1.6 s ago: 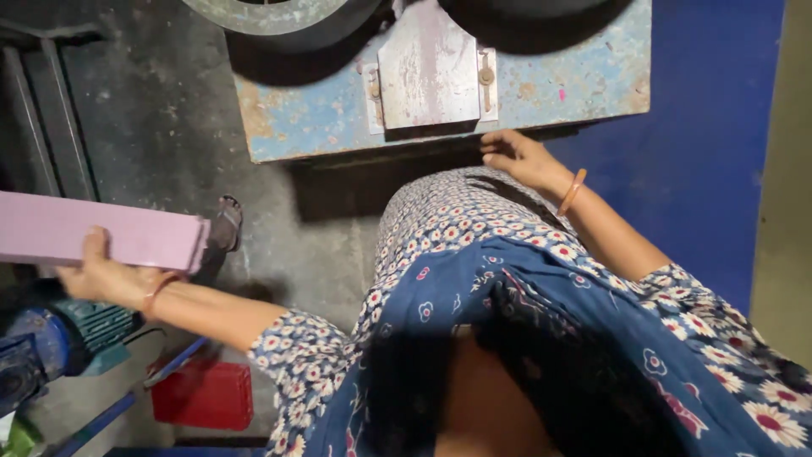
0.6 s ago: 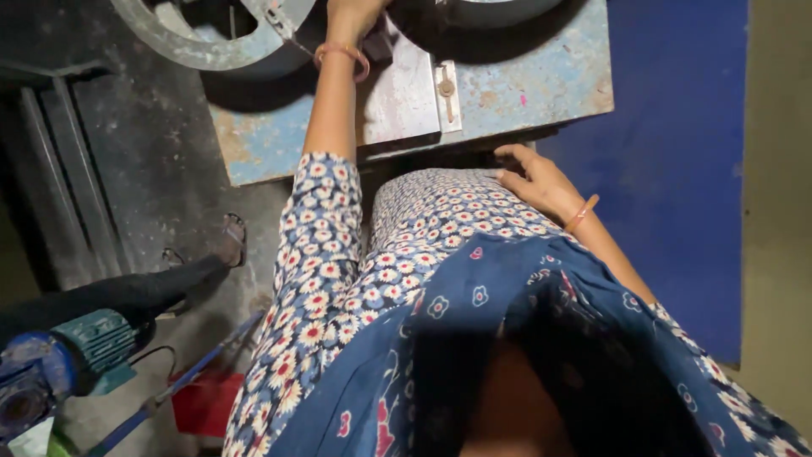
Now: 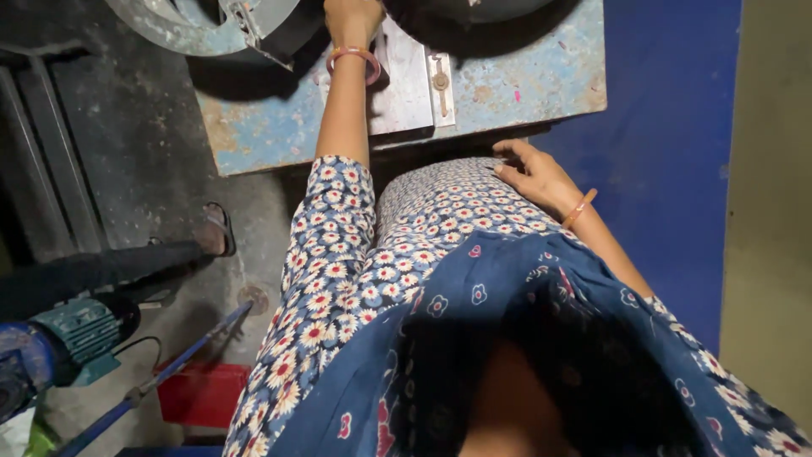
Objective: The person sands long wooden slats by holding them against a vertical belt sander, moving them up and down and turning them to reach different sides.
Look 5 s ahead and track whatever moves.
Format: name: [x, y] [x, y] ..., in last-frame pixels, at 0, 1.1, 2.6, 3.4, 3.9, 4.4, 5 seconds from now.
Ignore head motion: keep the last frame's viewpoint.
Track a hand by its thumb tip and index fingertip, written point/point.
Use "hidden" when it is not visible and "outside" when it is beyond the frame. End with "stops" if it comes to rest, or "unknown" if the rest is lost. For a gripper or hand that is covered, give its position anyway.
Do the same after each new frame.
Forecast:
long pink wooden slat: [374, 38] [361, 31] [343, 50] [243, 61] [117, 96] outside outside
left hand: [370, 4]/[359, 8] [371, 55]/[354, 48] [239, 49]/[244, 52] [190, 40]/[190, 38] [176, 34]/[181, 34] [169, 41]/[174, 41] [153, 79]/[156, 75]
right hand: [498, 170]/[498, 147] [419, 57]/[419, 44] [345, 110]/[341, 79] [263, 131]/[253, 93] [159, 154]/[128, 102] [54, 191]/[2, 120] outside

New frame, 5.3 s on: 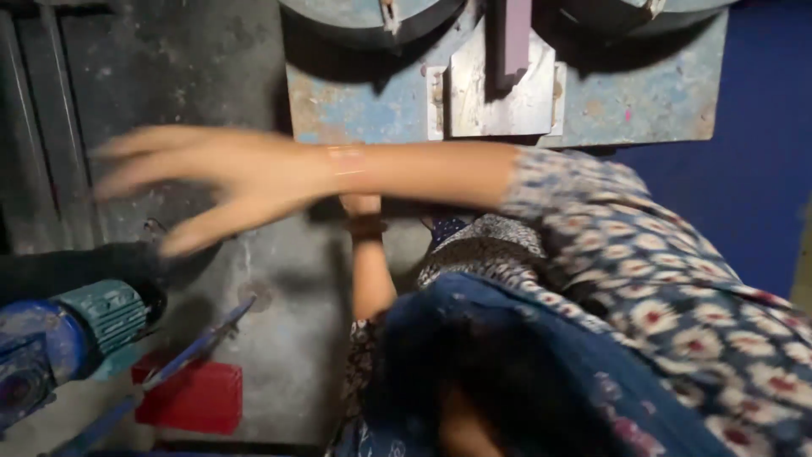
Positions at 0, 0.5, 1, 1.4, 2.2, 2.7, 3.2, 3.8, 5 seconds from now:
long pink wooden slat: [514, 38] outside outside outside [588, 27] [475, 95] [237, 247] [169, 228] hidden
left hand: [380, 133]/[365, 117] [562, 2]/outside [535, 24]/[513, 9] [546, 46]/[518, 36] [538, 108]/[508, 96] [433, 191]/[410, 168] [231, 257]/[191, 243] [119, 244]/[79, 235] [355, 35]/[395, 41]
right hand: [202, 233]/[148, 181] [622, 66]/[612, 58] outside outside [510, 14]/[529, 3] [457, 128]/[461, 68] [556, 44]/[576, 32] [565, 75]/[605, 44] [625, 124]/[629, 104]

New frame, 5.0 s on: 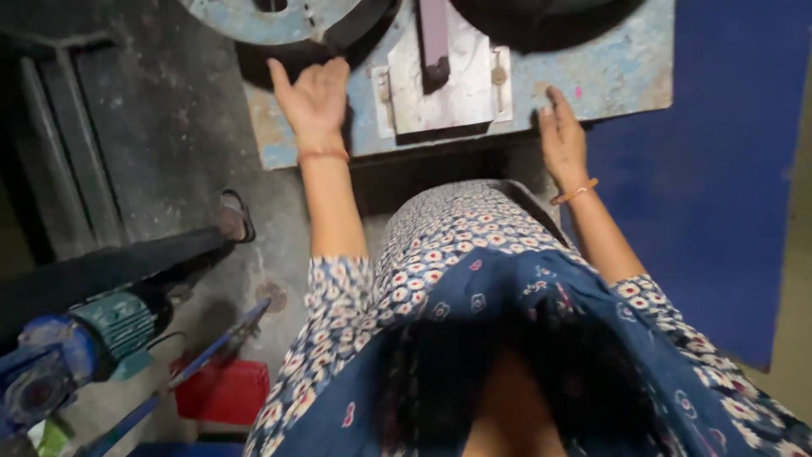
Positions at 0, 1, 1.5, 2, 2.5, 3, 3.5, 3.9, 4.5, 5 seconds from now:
long pink wooden slat: [434, 36] outside outside outside [316, 111] [145, 253] hidden hidden hidden hidden
long pink wooden slat: hidden hidden hidden hidden hidden hidden hidden outside outside [436, 18]
left hand: [274, 55]/[324, 51] [469, 2]/outside [468, 33]/[441, 25] [472, 67]/[443, 58] [364, 190]/[340, 173] [153, 257]/[121, 246] [51, 175]/[27, 165] [269, 24]/[287, 13] [368, 45]/[360, 31] [398, 40]/[382, 8]
right hand: [547, 107]/[553, 86] outside outside outside [364, 139]/[357, 62] [494, 94]/[494, 73] [538, 77]/[537, 62] [555, 83]/[554, 71] [523, 31]/[520, 19] outside

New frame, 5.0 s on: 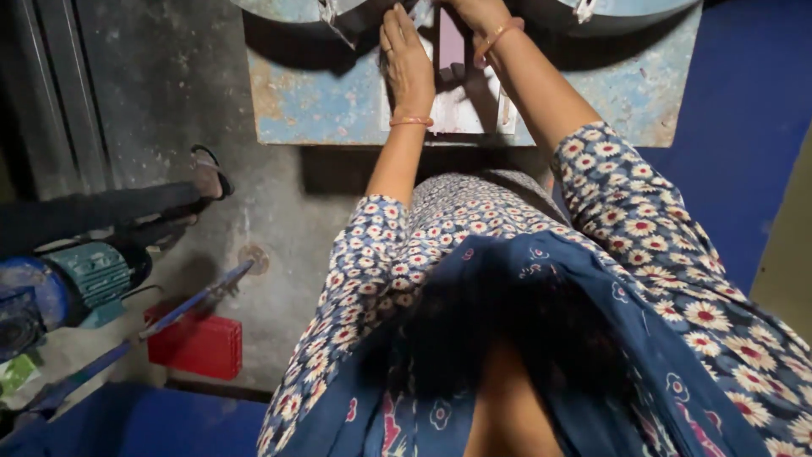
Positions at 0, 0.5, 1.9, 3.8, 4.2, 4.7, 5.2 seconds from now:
long pink wooden slat: [450, 36] [457, 55] [483, 76] hidden hidden hidden hidden
left hand: [409, 44]/[399, 9] [394, 63]/[394, 21] [369, 79]/[369, 48] outside outside outside [376, 41]/[369, 27]
right hand: outside/[448, 8] [445, 13]/[455, 18] [466, 89]/[472, 68] [533, 158]/[535, 141] [550, 168]/[552, 153] [595, 179]/[596, 167] [558, 151]/[556, 138]

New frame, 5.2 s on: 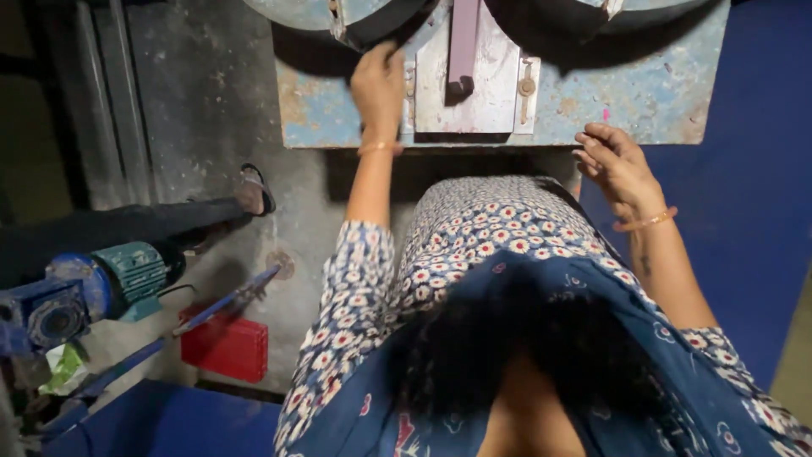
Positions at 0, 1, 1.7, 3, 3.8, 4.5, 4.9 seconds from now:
long pink wooden slat: [463, 42] [497, 4] outside outside hidden hidden hidden
left hand: [397, 55]/[389, 42] [491, 58]/[455, 34] [486, 71]/[458, 59] [139, 190]/[119, 190] [156, 24]/[142, 33] outside outside
right hand: [589, 143]/[587, 131] [503, 17]/[505, 9] outside [427, 117]/[419, 81] [614, 144]/[619, 128] [679, 170]/[681, 157] [694, 137]/[694, 125]

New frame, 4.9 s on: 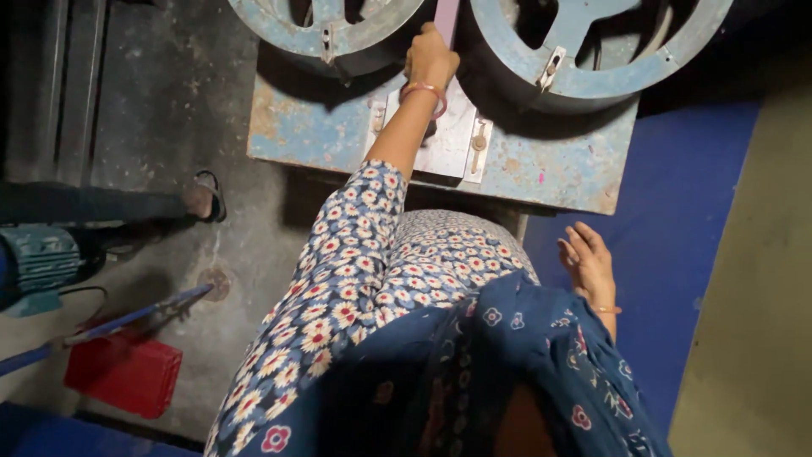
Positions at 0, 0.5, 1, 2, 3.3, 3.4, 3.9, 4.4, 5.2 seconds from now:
long pink wooden slat: [445, 25] outside outside [436, 67] hidden hidden hidden hidden hidden
long pink wooden slat: hidden hidden hidden hidden [439, 51] [439, 51] outside outside outside
left hand: [444, 54]/[431, 35] [442, 56]/[427, 41] [443, 82]/[421, 63] [422, 158]/[404, 146] [50, 37]/[4, 5] [240, 20]/outside [440, 21]/[416, 9] [431, 28]/[420, 13] [431, 53]/[414, 34]
right hand: [572, 235]/[575, 226] [507, 127]/[500, 117] [454, 10]/[456, 34] [420, 66]/[424, 70] [463, 215]/[466, 199] [470, 212]/[472, 197] [526, 226]/[526, 215] [533, 204]/[531, 195] [484, 137]/[479, 127]

